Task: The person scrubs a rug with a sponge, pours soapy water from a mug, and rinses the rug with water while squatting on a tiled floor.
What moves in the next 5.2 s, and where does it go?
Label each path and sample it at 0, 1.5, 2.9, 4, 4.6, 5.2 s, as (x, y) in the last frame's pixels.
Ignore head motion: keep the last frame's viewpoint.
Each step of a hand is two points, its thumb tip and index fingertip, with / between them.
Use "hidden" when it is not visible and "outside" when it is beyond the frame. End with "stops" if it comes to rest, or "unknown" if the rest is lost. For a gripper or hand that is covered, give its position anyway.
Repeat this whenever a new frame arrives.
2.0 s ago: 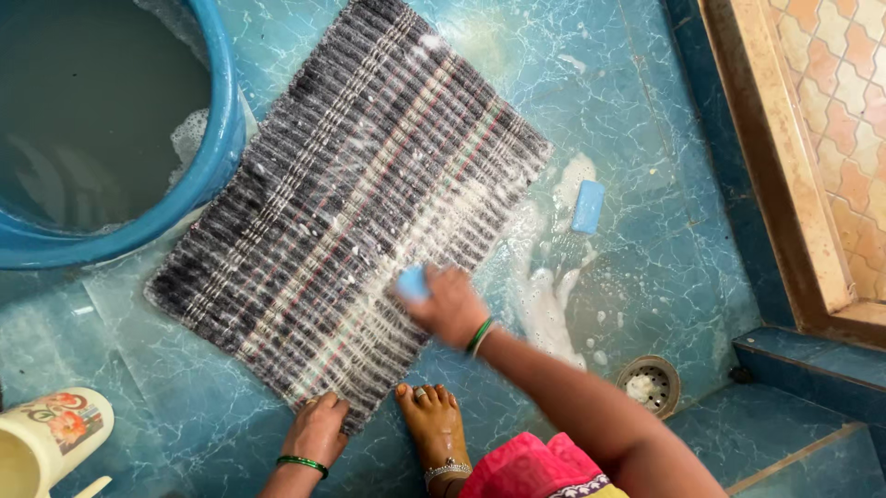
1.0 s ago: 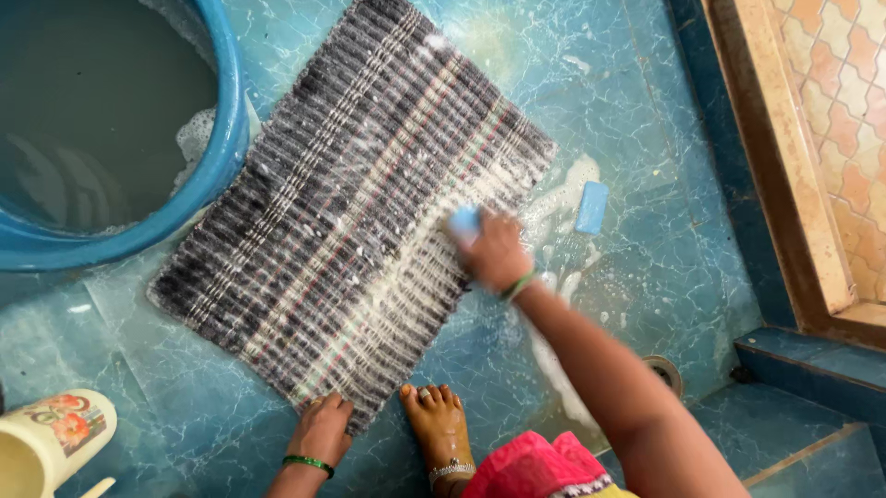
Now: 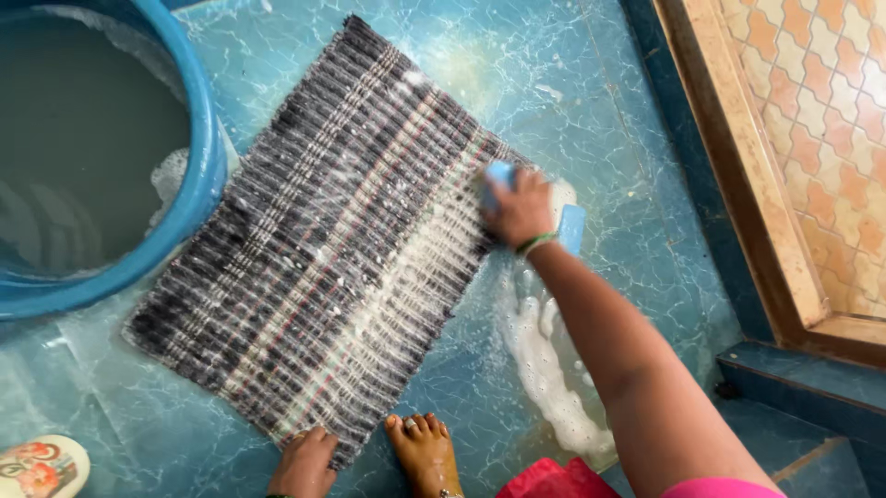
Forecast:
blue scrub brush: (500, 181) (381, 309) (305, 329) (273, 325) (271, 439) (370, 307)
grey striped woven rug: (332, 246) (353, 267) (356, 259) (358, 255) (360, 250) (371, 254)
left hand: (327, 473)/(332, 442) outside/(356, 494) outside/(357, 491) outside/(362, 490) outside/(362, 491) (312, 476)/(313, 436)
right hand: (475, 218)/(466, 184) (369, 339)/(352, 313) (296, 365)/(298, 338) (267, 369)/(240, 339) (255, 455)/(218, 449) (367, 331)/(357, 310)

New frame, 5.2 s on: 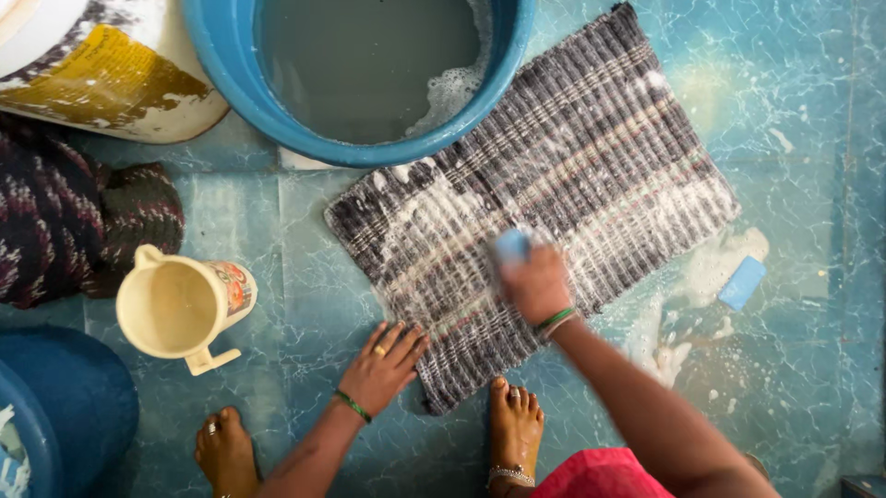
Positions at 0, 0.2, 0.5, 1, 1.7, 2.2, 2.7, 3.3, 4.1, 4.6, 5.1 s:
blue scrub brush: (515, 250) (566, 209) (580, 196) (463, 237) (424, 246) (381, 279) (389, 285) (373, 283) (632, 224) (499, 233) (518, 215)
grey striped woven rug: (533, 205) (516, 193) (522, 201) (523, 209) (526, 212) (531, 212) (530, 215) (532, 214) (539, 225) (522, 239) (531, 241)
left hand: (408, 371)/(420, 339) (417, 339)/(427, 329) (453, 387)/(454, 383) (435, 424)/(454, 390) (432, 397)/(439, 359) (430, 419)/(420, 356) (432, 426)/(421, 359) (428, 427)/(418, 364) (448, 343)/(435, 287) (434, 370)/(419, 315) (420, 371)/(359, 307)
right hand: (502, 271)/(503, 248) (550, 224)/(565, 184) (559, 208)/(581, 170) (457, 258)/(444, 233) (418, 283)/(408, 256) (378, 292)/(369, 266) (390, 278)/(385, 265) (386, 289)/(356, 271) (607, 241)/(636, 200) (492, 251)/(479, 223) (485, 241)/(489, 214)

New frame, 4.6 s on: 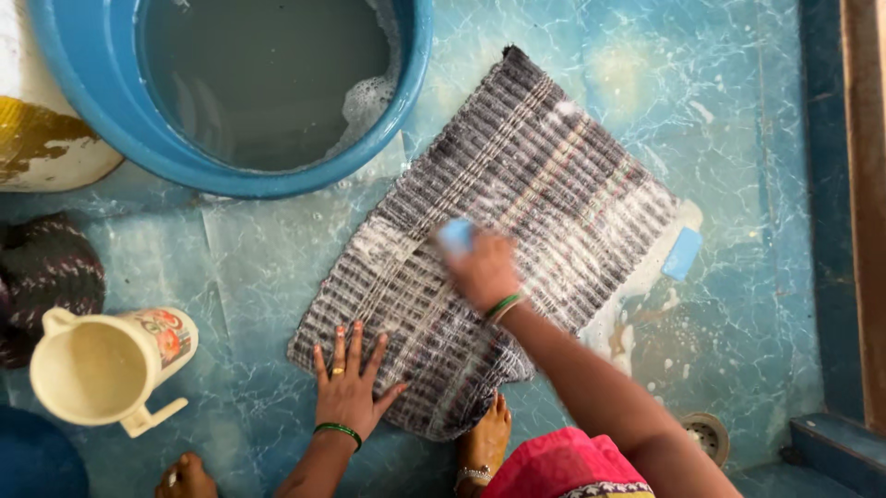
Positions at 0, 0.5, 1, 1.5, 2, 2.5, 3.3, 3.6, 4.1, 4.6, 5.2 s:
blue scrub brush: (460, 241) (477, 221) (476, 200) (455, 184) (440, 173) (428, 170) (410, 200) (399, 293) (431, 327) (441, 312) (552, 249)
left hand: (405, 386)/(384, 333) (392, 388)/(323, 329) (395, 388)/(327, 329) (394, 386)/(325, 327) stops
right hand: (455, 259)/(439, 232) (446, 250)/(448, 222) (457, 228)/(452, 192) (444, 208)/(431, 172) (427, 200)/(414, 156) (407, 195)/(408, 148) (408, 231)/(384, 196) (382, 285)/(358, 257) (432, 320)/(410, 295) (437, 306)/(453, 303) (524, 277)/(535, 234)

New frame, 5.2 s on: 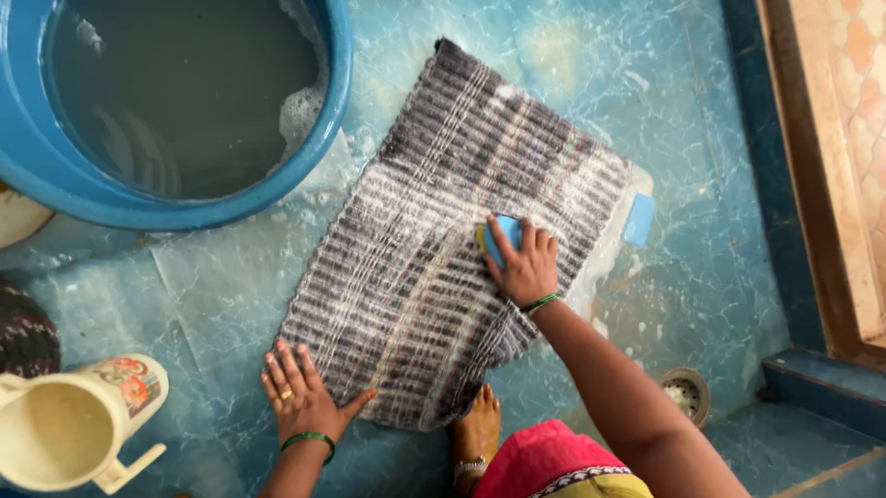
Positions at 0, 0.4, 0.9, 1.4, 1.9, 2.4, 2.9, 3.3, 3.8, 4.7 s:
blue scrub brush: (504, 238) (460, 244) (522, 199) (426, 267) (460, 221) (457, 210) (439, 187) (409, 203) (418, 179) (358, 247)
grey striped woven rug: (446, 243) (445, 262) (451, 251) (459, 272) (456, 270) (455, 272) (454, 277) (455, 269) (456, 273) (448, 290)
left hand: (370, 400)/(294, 351) (371, 424)/(325, 366) (369, 418)/(366, 411) (383, 422)/(373, 434) (384, 416)/(370, 436) (386, 416)/(373, 438) stops
right hand: (483, 270)/(485, 226) (458, 252)/(450, 230) (506, 218)/(521, 167) (440, 277)/(419, 257) (447, 251)/(434, 221) (446, 238)/(428, 202) (421, 212)/(414, 174) (403, 244)/(377, 207) (414, 209)/(393, 173) (351, 260)/(356, 240)

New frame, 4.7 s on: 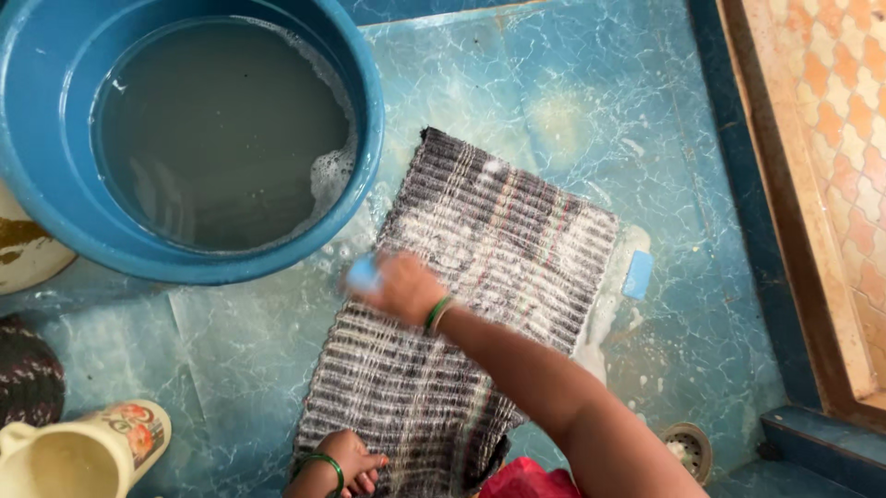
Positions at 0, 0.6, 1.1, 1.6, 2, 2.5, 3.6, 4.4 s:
blue scrub brush: (371, 275) (486, 193) (505, 228) (522, 251) (557, 270) (580, 273) (460, 346) (490, 254)
left hand: (387, 450)/(372, 472) (386, 450)/(370, 471) (379, 443)/(364, 464) stops
right hand: (364, 288)/(370, 268) (455, 219)/(453, 180) (487, 241)/(489, 201) (501, 270)/(502, 235) (525, 288)/(529, 256) (554, 285)/(571, 253) (451, 352)/(442, 326) (471, 279)/(475, 254)

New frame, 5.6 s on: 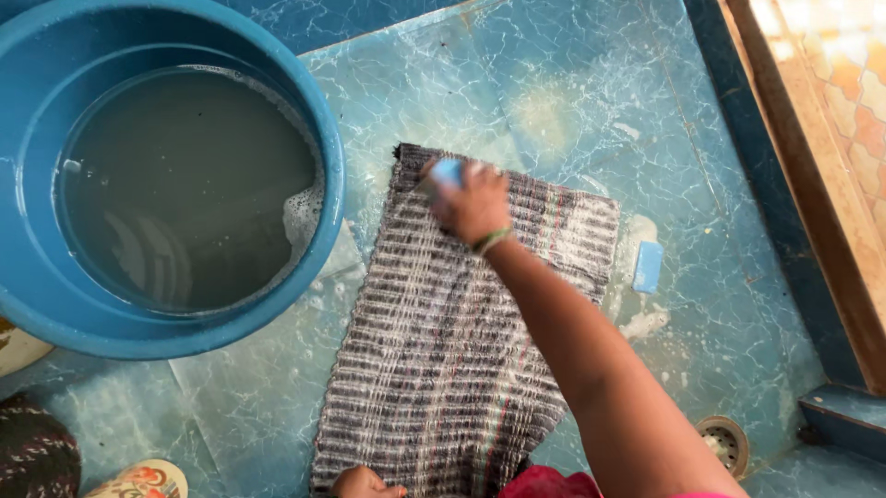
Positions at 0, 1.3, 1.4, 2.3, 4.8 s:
blue scrub brush: (447, 176) (418, 179) (427, 144) (464, 157) (541, 306)
right hand: (431, 196)/(444, 176) (422, 212)/(399, 185) (415, 174)/(405, 138) (450, 171)/(447, 132) (525, 325)/(517, 290)

